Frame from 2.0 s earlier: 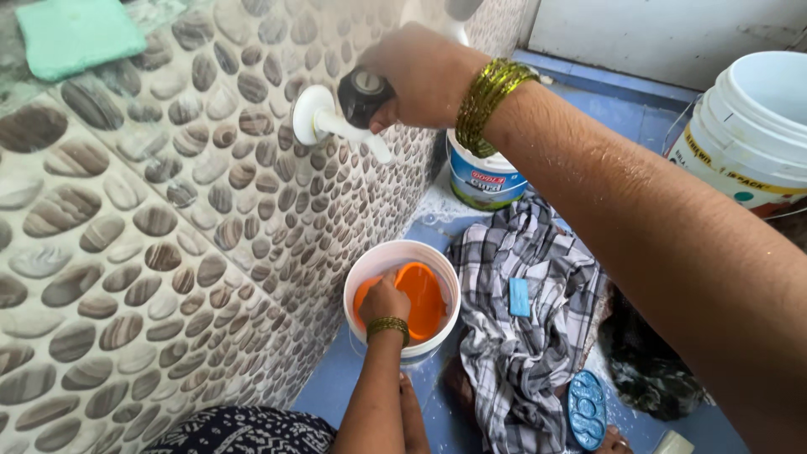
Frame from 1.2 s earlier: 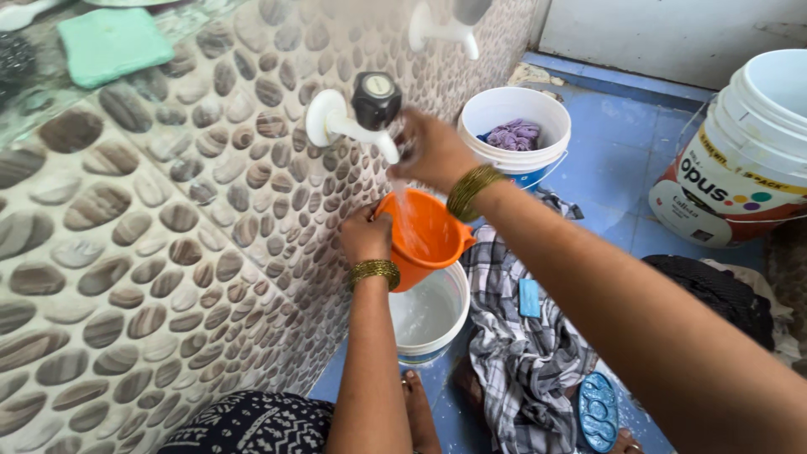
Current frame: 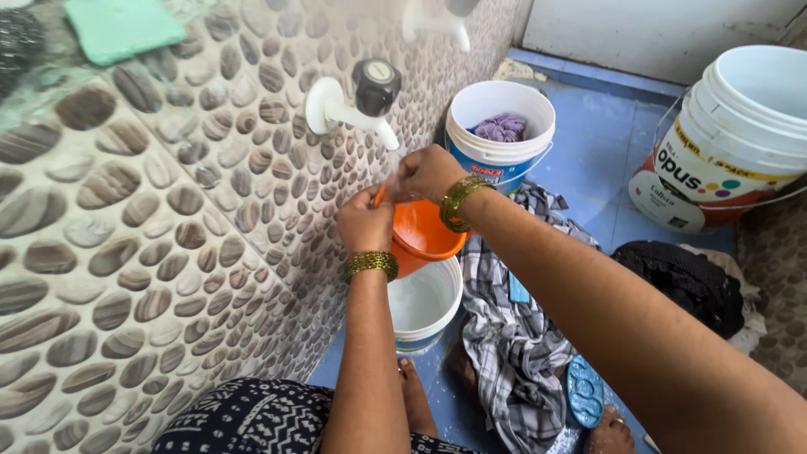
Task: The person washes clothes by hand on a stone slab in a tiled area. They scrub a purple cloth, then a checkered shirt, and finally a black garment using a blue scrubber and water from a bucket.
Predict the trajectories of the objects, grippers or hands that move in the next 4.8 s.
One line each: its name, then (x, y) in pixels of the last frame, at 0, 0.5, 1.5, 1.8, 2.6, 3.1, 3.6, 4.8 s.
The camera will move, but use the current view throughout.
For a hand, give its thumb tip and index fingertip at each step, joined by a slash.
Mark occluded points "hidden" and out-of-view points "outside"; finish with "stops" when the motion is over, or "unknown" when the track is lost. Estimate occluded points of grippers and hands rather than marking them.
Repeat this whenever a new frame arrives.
orange plastic mug: (422, 233) (494, 212) (433, 213) stops
grey and white checkered shirt: (520, 328) (520, 328) (532, 252) (533, 259) (520, 296) (531, 283) stops
blue soap bar: (518, 289) hidden hidden hidden (523, 244) (546, 229) (529, 260) (506, 319)
left hand: (388, 198)/(384, 187) (519, 256)/(536, 238) (548, 345)/(507, 292) (552, 371)/(519, 303) (509, 428)/(505, 423) (524, 409)/(527, 395) (530, 396)/(536, 360) (524, 403)/(529, 378)
right hand: (399, 186)/(397, 183) (534, 252)/(520, 254) (525, 317)/(523, 293) (541, 297)/(533, 281) (512, 261)/(511, 249) (531, 246)/(542, 226) (534, 304)/(538, 282) (510, 319)/(498, 302)

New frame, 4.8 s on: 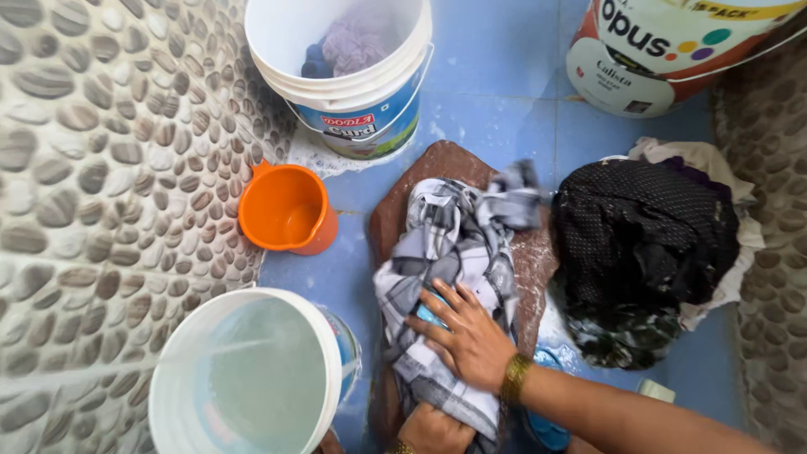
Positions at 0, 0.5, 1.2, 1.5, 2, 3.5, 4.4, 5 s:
grey and white checkered shirt: (451, 290) (451, 307) (456, 260) (459, 274) (457, 279) (458, 345) (461, 413) (462, 358)
blue soap bar: (435, 311) (443, 253) (516, 261) (550, 264) stops
left hand: (476, 415)/(477, 384) (482, 419)/(475, 404) (464, 239)/(454, 249) (455, 225)/(425, 219) (431, 216)/(410, 216) (452, 290)/(439, 282) (442, 373)/(444, 384) (433, 275)/(432, 288)
right hand: (438, 313)/(419, 295) (440, 272)/(435, 235) (530, 211)/(542, 171) (464, 209)/(461, 205) (455, 213)/(469, 195) (467, 287)/(459, 276) (465, 384)/(463, 371) (471, 269)/(479, 265)

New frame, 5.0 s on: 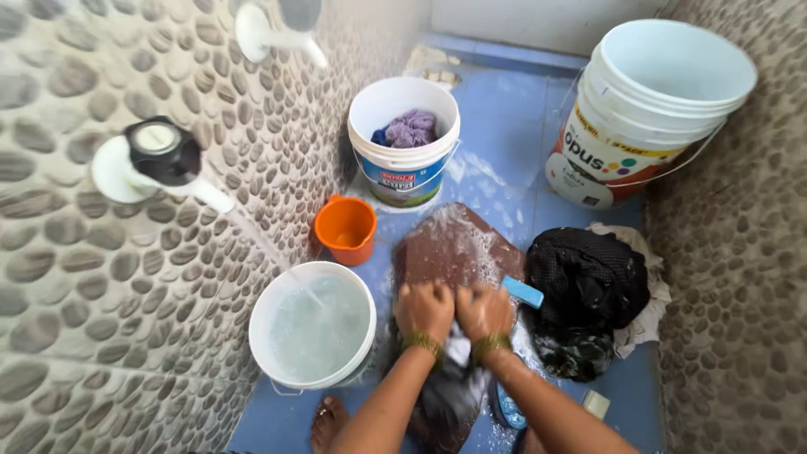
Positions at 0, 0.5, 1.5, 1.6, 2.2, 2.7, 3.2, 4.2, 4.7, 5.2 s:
orange plastic mug: (345, 228) (345, 228) (338, 234) (356, 225) (347, 272) (304, 328) (308, 316) (372, 250) (375, 240) (349, 238)
grey and white checkered shirt: (451, 359) (444, 276) (444, 318) (444, 318) (450, 301) (452, 298) (456, 300) (467, 294) (457, 317) (452, 338)
blue soap bar: (522, 291) (522, 291) (589, 244) (590, 247) (598, 268) stops
left hand: (440, 284)/(437, 297) (435, 294)/(431, 299) (350, 256)/(331, 268) (356, 248)/(337, 247) (310, 250)/(303, 249) (265, 279)/(269, 292) (332, 293)/(330, 293) (390, 246)/(402, 222) (357, 259)/(342, 248) (365, 263)/(350, 273)
right hand: (466, 286)/(471, 288) (448, 317)/(446, 298) (584, 262)/(596, 251) (591, 260)/(612, 247) (404, 278)/(406, 262) (423, 291)/(424, 282) (426, 297)/(426, 287) (425, 281)/(420, 273) (432, 289)/(445, 263) (453, 252)/(462, 257)

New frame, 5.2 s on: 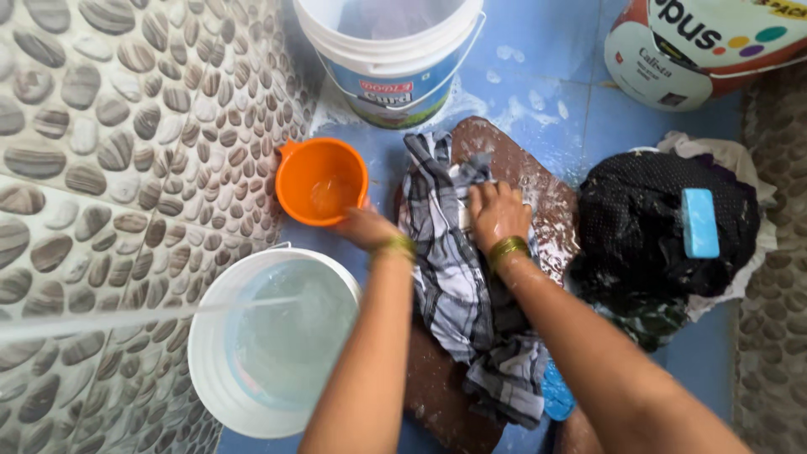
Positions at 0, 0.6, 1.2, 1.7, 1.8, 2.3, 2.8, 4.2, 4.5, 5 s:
grey and white checkered shirt: (467, 277) (471, 319) (472, 321) (462, 356) (458, 362) (464, 368) (472, 349) (456, 339) (451, 322) (454, 287)
left hand: (353, 204)/(335, 216) (478, 255)/(466, 263) (474, 248)/(455, 215) (473, 376)/(459, 352) (465, 396)/(453, 371) (461, 330)/(456, 343) (458, 298)/(442, 274) (459, 297)/(429, 276) (460, 368)/(426, 313) (454, 347)/(423, 279)
right hand: (469, 184)/(480, 185) (506, 248)/(504, 255) (487, 253)/(510, 220) (478, 366)/(493, 361) (467, 389)/(477, 383) (476, 334)/(477, 346) (468, 295)/(485, 279) (455, 310)/(461, 285) (476, 390)/(473, 287) (465, 321)/(486, 270)

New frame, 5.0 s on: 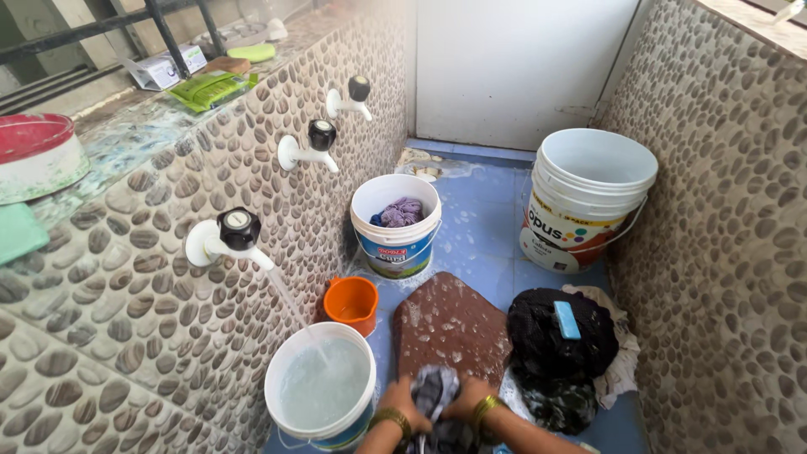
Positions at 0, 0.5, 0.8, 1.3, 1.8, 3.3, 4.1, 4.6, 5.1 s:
grey and white checkered shirt: (436, 401) (413, 201) (404, 218) stops
blue soap bar: (566, 319) (566, 319) (566, 319) (560, 311) (551, 289) hidden (466, 347) (513, 318) (477, 323)
black dotted garment: (561, 332) (561, 332) (561, 332) (561, 332) (565, 321) (465, 220) (447, 334) (453, 350) (443, 359)
left hand: (433, 431)/(411, 381) (389, 186)/(368, 157) (401, 290)/(400, 271) (423, 429)/(432, 405) (440, 418)/(426, 362) (420, 146)/(445, 144) (409, 361)/(415, 347) (416, 343)/(415, 350) (405, 342)/(406, 331)
right hand: (442, 416)/(458, 382) (441, 178)/(471, 164) (470, 278)/(477, 265) (549, 331)/(540, 312) (522, 304)/(519, 298) (468, 351)/(465, 360) (446, 373)/(446, 346) (493, 298)/(489, 294) (459, 339)/(454, 319)

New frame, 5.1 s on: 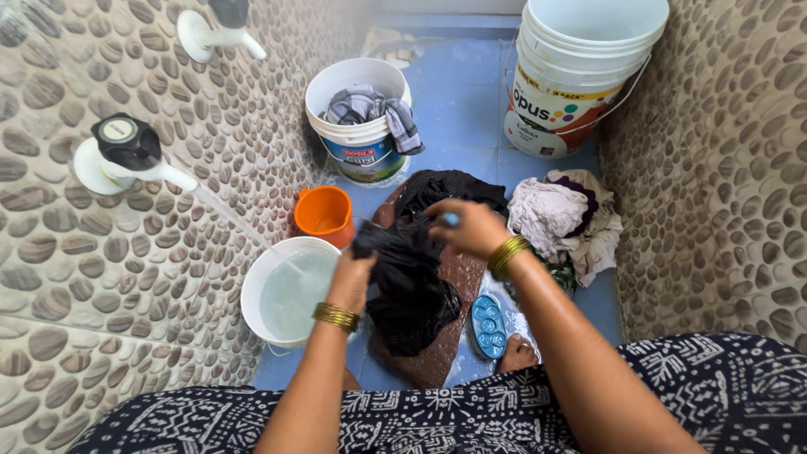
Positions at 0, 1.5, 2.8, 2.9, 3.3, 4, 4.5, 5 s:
blue soap bar: (449, 219) hidden (509, 241) (511, 235) (465, 245) (439, 258) (442, 266) (503, 231)
black dotted garment: (419, 259) (404, 251) (422, 247) (421, 247) (414, 250) (430, 241) stops
left hand: (381, 246)/(381, 234) (313, 216)/(351, 209) (366, 236)/(371, 238) (361, 233)/(366, 241) (319, 243)/(331, 239) (407, 252)/(407, 272) (392, 247)/(403, 260) (390, 251)/(381, 265)
right hand: (435, 237)/(430, 217) (441, 306)/(440, 293) (469, 227)/(481, 224) (479, 213)/(490, 214) (447, 254)/(441, 243) (422, 265)/(419, 250) (417, 274)/(422, 270) (482, 224)/(482, 226)

